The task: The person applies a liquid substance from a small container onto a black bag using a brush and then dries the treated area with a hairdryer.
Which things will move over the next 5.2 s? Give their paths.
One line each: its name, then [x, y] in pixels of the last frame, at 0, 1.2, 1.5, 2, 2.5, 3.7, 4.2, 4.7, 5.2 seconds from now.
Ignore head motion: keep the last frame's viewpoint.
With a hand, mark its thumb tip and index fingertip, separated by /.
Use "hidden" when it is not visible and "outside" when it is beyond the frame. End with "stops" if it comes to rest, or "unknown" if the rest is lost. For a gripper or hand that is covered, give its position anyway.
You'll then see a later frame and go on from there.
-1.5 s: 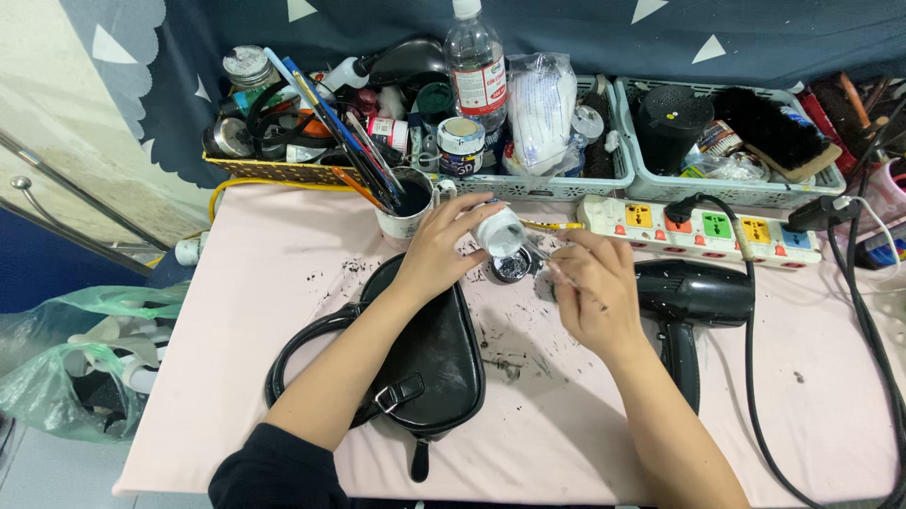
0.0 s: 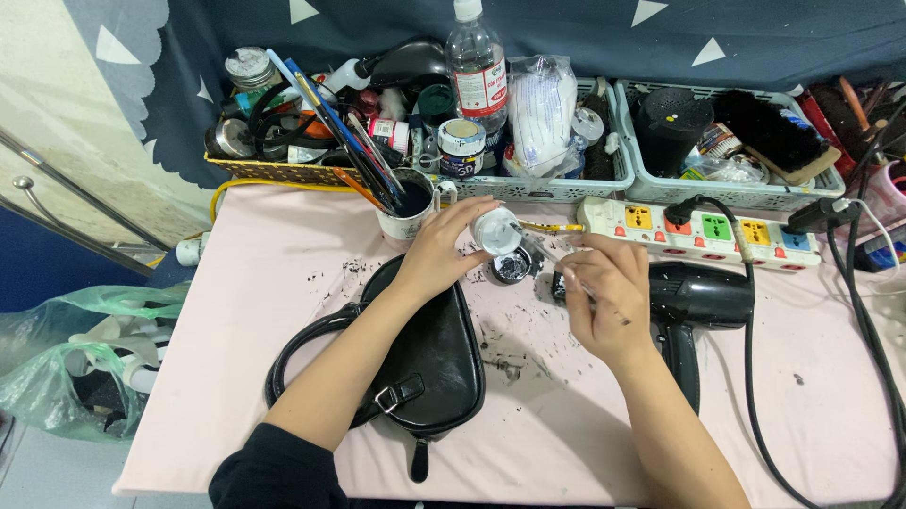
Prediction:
thin metal spatula: [558, 264] [550, 261] [559, 268] [576, 249] [566, 255] [557, 263] [556, 262] [553, 261] [548, 263]
left hand: [493, 257]/[496, 203] [495, 259]/[502, 204] [495, 260]/[502, 204] [498, 257]/[498, 205] [493, 251]/[476, 198] [496, 256]/[486, 204] [495, 271]/[476, 239] [484, 286]/[473, 270] [486, 292]/[478, 263]
right hand: [568, 267]/[576, 271] [549, 264]/[553, 261] [557, 269]/[557, 264] [614, 250]/[616, 254] [581, 244]/[586, 252] [564, 248]/[570, 251] [560, 253]/[567, 255] [563, 248]/[569, 252] [557, 254]/[561, 251]

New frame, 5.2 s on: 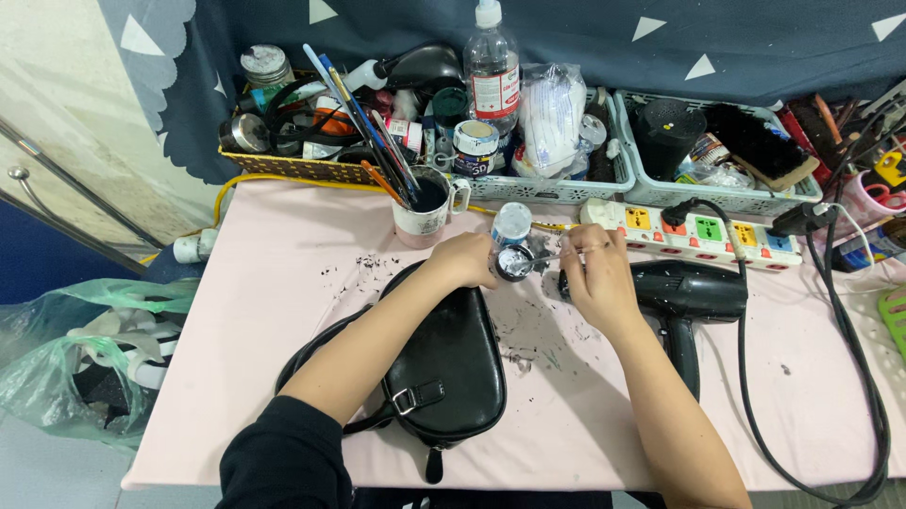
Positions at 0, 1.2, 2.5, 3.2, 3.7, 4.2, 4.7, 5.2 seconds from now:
small black jar of grey paint: [512, 263] [455, 233] stops
thin metal spatula: [558, 257] [435, 195] hidden hidden hidden hidden hidden hidden
long black paintbrush with gold end: [372, 139] [372, 139] [538, 95] [555, 138] [464, 139] [538, 121] [555, 99] [398, 121]
left hand: [490, 289]/[481, 261] [424, 195]/[418, 185] [396, 215]/[393, 205] [403, 216]/[400, 202] [401, 219]/[396, 206] [403, 218]/[397, 205] [406, 218]/[401, 205] [433, 213]/[422, 200]
right hand: [566, 249]/[570, 246] [470, 205]/[458, 181] [515, 111]/[523, 110] [532, 149]/[535, 148] [446, 153]/[455, 144] [516, 133]/[523, 132] [523, 108]/[529, 108] [418, 158]/[422, 138]

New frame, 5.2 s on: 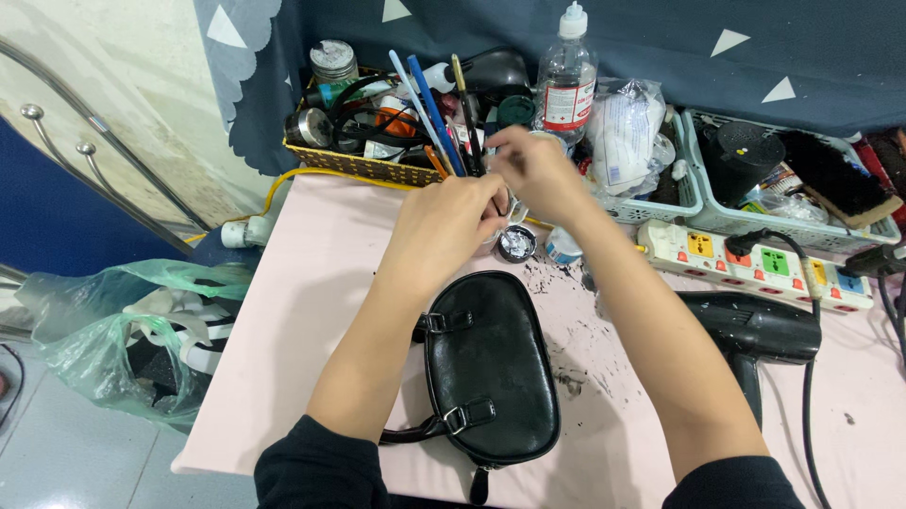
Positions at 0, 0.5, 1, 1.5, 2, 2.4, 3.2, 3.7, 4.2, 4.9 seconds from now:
small black jar of grey paint: [515, 243] [515, 243] [515, 243] [572, 282] [579, 283] [581, 284] [591, 271] stops
thin metal spatula: hidden [569, 218] [631, 259] [634, 263] [640, 268] [634, 271] [652, 279] stops
left hand: [505, 224]/[496, 210] [579, 222]/[567, 204] [557, 268]/[556, 254] [550, 303]/[544, 272] [558, 307]/[556, 265] [575, 314]/[569, 265] [586, 295]/[576, 253] stops
right hand: [486, 166]/[491, 147] [549, 243]/[555, 238] [624, 262]/[627, 262] [630, 260]/[628, 267] [637, 265]/[638, 267] [641, 264]/[637, 268] [663, 273]/[661, 280] stops

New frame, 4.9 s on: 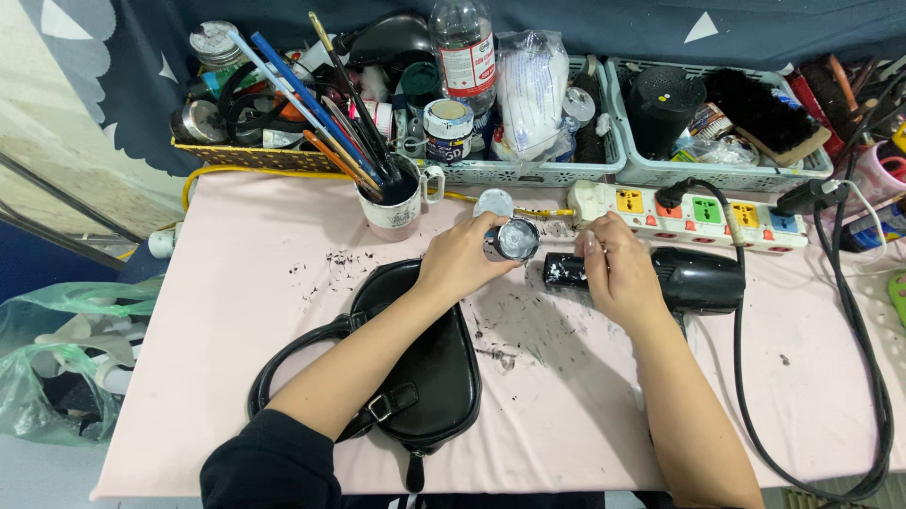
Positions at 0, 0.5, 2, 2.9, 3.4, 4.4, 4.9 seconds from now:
thin metal spatula: [575, 245] [575, 245] [572, 252] [572, 248] [579, 259] [581, 263] [599, 234]
right hand: [588, 239]/[585, 244] [588, 237]/[586, 243] [580, 243]/[578, 251] [580, 239]/[585, 246] [580, 247]/[581, 250] [584, 249]/[588, 261] [645, 216]/[634, 232]

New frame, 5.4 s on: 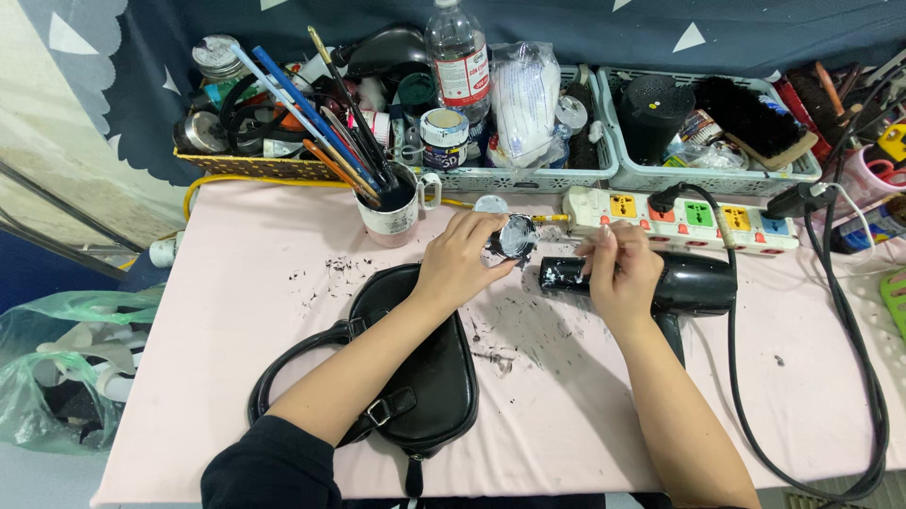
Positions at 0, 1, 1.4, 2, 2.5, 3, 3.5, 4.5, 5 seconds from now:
thin metal spatula: [578, 242] [554, 265] [574, 246] [570, 263] [578, 267] [583, 269] [573, 258] [581, 271] [581, 266]
right hand: [607, 235]/[605, 244] [570, 279]/[567, 276] [606, 244]/[608, 251] [581, 257]/[583, 264] stops

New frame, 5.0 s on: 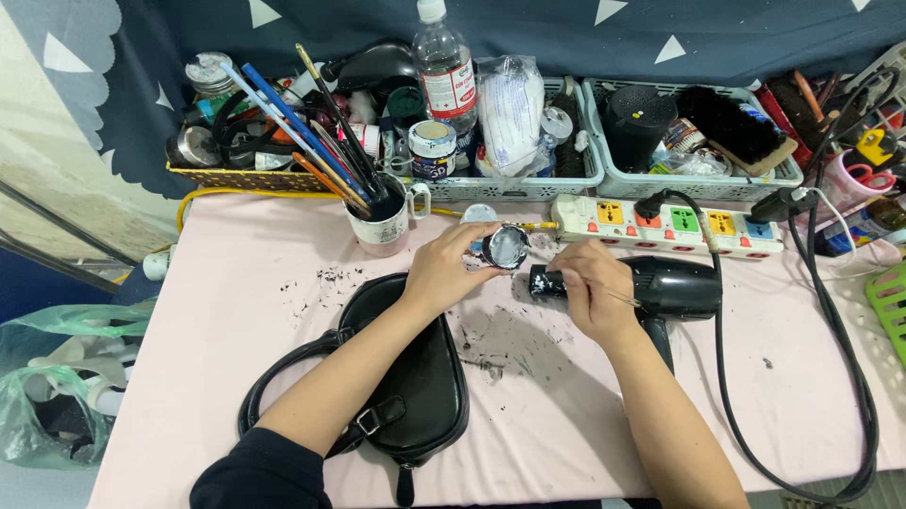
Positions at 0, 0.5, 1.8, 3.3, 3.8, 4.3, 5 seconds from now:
thin metal spatula: [572, 273] [575, 268] [585, 246] [574, 247] [573, 248] [575, 265] [562, 264]
right hand: [570, 260]/[571, 266] [575, 255]/[578, 263] [640, 219]/[629, 238] [636, 238]/[630, 251] [621, 248]/[618, 255] [591, 259]/[585, 263] [596, 255]/[591, 262]

